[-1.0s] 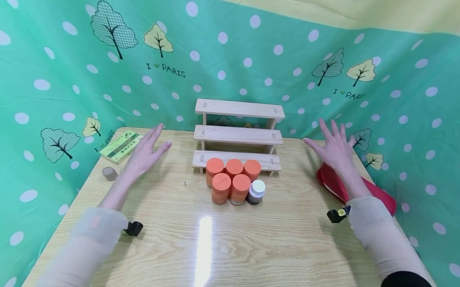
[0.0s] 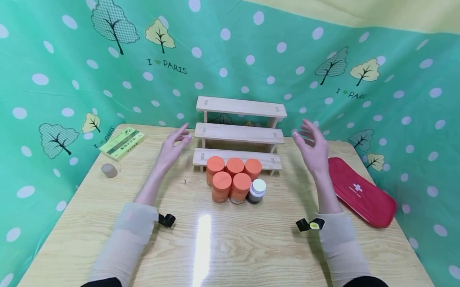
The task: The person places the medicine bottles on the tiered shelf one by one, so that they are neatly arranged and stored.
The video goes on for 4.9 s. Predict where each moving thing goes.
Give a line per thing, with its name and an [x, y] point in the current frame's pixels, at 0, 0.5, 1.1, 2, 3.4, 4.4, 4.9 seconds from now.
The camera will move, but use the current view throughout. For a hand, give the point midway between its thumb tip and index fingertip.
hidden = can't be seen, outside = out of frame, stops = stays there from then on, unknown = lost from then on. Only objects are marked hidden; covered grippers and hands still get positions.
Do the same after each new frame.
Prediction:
white and purple medicine bottle: [257, 191] [257, 191] [257, 191] [256, 191] [258, 191] [278, 178] [283, 161]
left hand: [185, 128] [192, 130] [195, 130] stops
right hand: [299, 125] [281, 146] [265, 179] [259, 187] [258, 189] [278, 173] [285, 155]

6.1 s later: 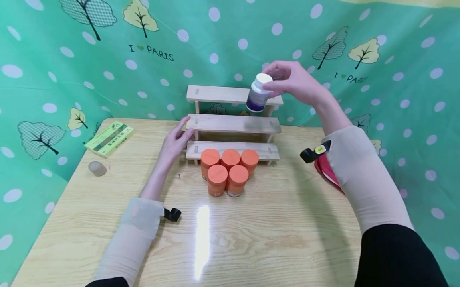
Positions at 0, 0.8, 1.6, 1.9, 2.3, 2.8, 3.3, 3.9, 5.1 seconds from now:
white and purple medicine bottle: [259, 92] [229, 77] [218, 80] stops
right hand: [260, 81] [226, 64] [214, 65] [212, 67] [212, 67] [212, 68] [211, 68] [214, 64] [262, 114]

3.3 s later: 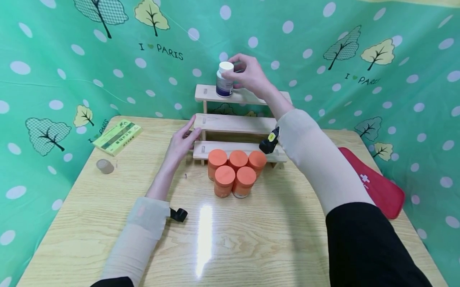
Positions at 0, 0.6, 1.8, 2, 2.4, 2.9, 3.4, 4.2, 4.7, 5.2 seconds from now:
right hand: [221, 67] [223, 64] [272, 114] [274, 123] [271, 133] [262, 143] [255, 155] [252, 163] [255, 161] [261, 152]

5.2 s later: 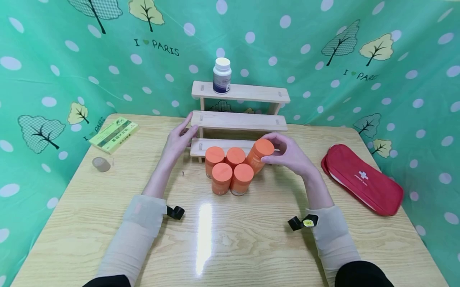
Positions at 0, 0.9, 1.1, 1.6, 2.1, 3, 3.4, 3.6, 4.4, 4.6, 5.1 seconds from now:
orange medicine bottle: [259, 155] [266, 115] [266, 102] [262, 78] [254, 70] [249, 74] stops
right hand: [259, 150] [267, 104] [267, 89] [261, 63] [252, 53] [247, 57] [245, 58] [245, 58] [269, 77] [273, 89] [278, 117]

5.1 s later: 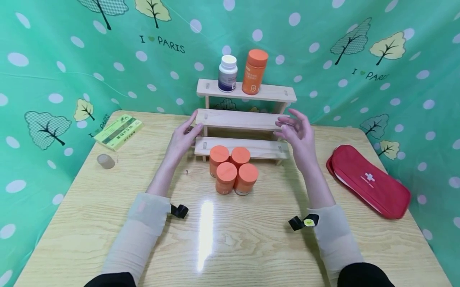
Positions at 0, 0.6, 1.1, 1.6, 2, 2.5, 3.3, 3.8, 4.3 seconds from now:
orange medicine bottle: [246, 179] [246, 179] [246, 179] [246, 179] [246, 179] [246, 179] [247, 180] [249, 180] [257, 176]
right hand: [285, 117] [272, 134] [260, 149] [251, 166] [249, 171] [245, 175] [246, 176] [248, 177] [257, 170]

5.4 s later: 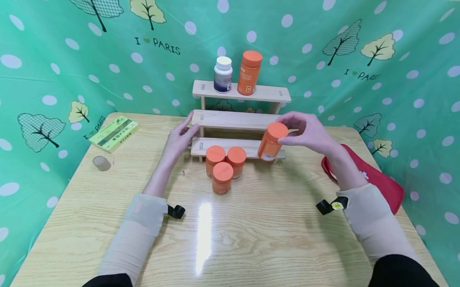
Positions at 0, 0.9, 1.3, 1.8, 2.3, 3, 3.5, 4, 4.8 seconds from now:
orange medicine bottle: [272, 142] [279, 102] [280, 88] [277, 77] stops
right hand: [276, 131] [282, 89] [283, 73] [280, 61] stops

